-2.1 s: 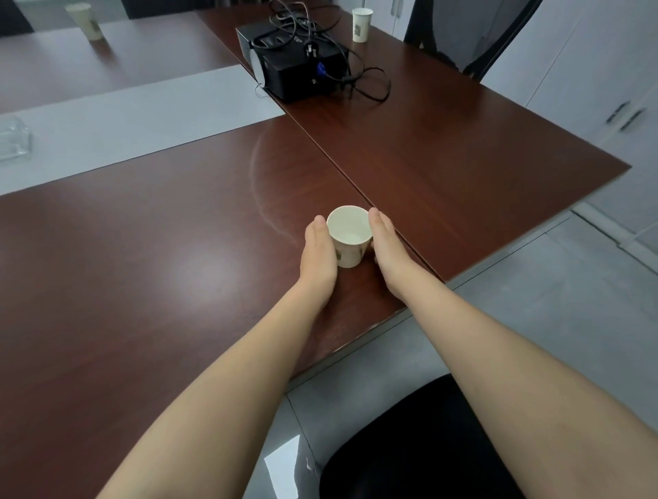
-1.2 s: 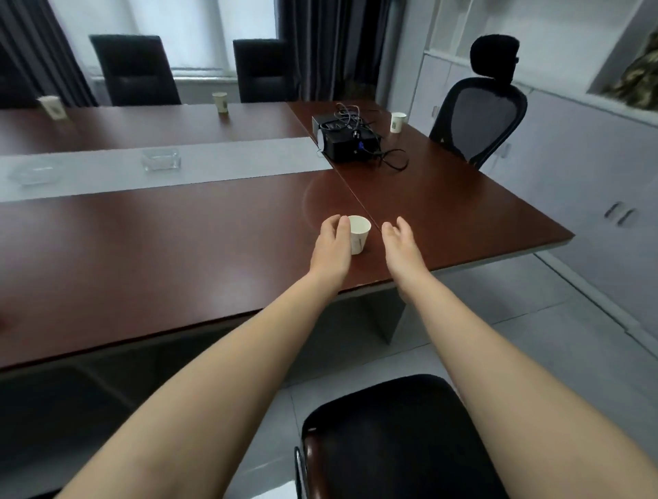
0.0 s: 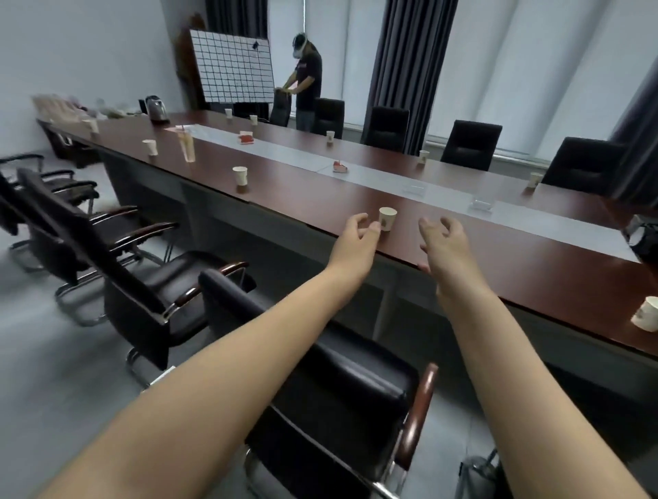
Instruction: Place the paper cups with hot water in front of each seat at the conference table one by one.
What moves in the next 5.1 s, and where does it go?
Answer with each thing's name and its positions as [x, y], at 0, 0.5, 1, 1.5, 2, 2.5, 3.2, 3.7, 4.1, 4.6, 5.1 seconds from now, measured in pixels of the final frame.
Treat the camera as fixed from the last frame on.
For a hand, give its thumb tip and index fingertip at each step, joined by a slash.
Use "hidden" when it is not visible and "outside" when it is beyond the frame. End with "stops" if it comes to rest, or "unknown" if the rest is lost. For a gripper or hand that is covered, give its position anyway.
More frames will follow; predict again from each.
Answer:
left hand: [376, 219]/[368, 211] [65, 240]/[69, 228] outside outside outside outside outside outside outside outside outside
right hand: [424, 213]/[442, 210] [103, 238]/[143, 221] outside outside outside outside outside outside outside outside outside

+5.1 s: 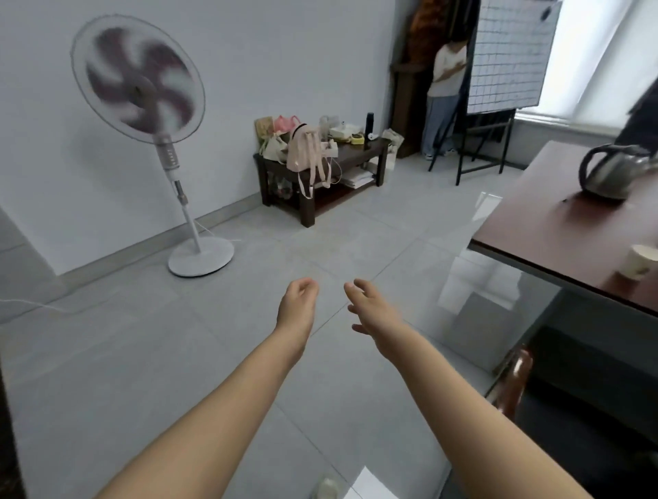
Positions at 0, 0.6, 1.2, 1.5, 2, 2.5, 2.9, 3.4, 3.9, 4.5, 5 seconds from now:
stainless steel kettle with black lid and handle: [616, 173] [616, 173] [616, 173] [616, 173] [616, 173] [616, 173] [616, 173] [620, 172] [622, 173] [618, 183] [651, 195]
left hand: [314, 282]/[316, 281] [363, 186]/[362, 188] [424, 153]/[425, 157] [460, 144]/[462, 147] [504, 129]/[505, 132] [544, 127]/[547, 131] [586, 134]/[590, 142] [612, 148]/[608, 160] [615, 154]/[608, 164] [621, 160]/[617, 166] outside
right hand: [347, 279]/[353, 277] [384, 187]/[388, 194] [441, 155]/[443, 162] [470, 154]/[475, 162] [515, 136]/[522, 146] [554, 140]/[558, 151] [589, 142]/[592, 154] [606, 152]/[600, 159] [614, 153]/[608, 156] [634, 161]/[615, 170] outside

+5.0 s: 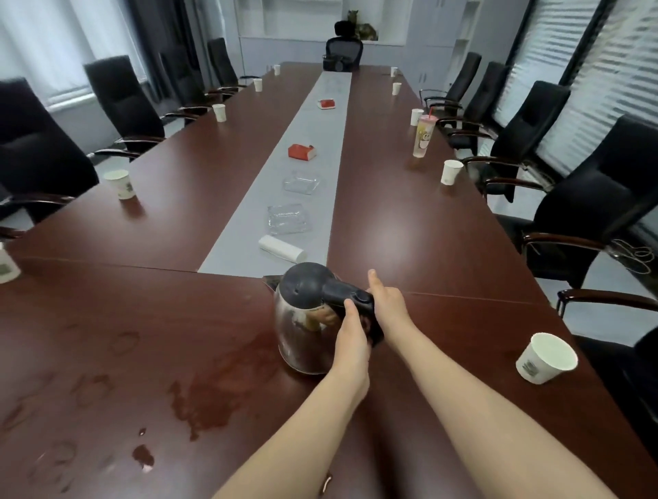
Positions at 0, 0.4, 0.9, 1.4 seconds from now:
stainless steel kettle with black lid and handle: [311, 317] [278, 282] [258, 277] [257, 277]
left hand: [352, 298]/[367, 300] [317, 260]/[329, 265] [292, 249]/[302, 254] [294, 249]/[306, 252]
right hand: [368, 270]/[354, 298] [330, 236]/[325, 260] [300, 228]/[300, 252] [297, 228]/[296, 254]

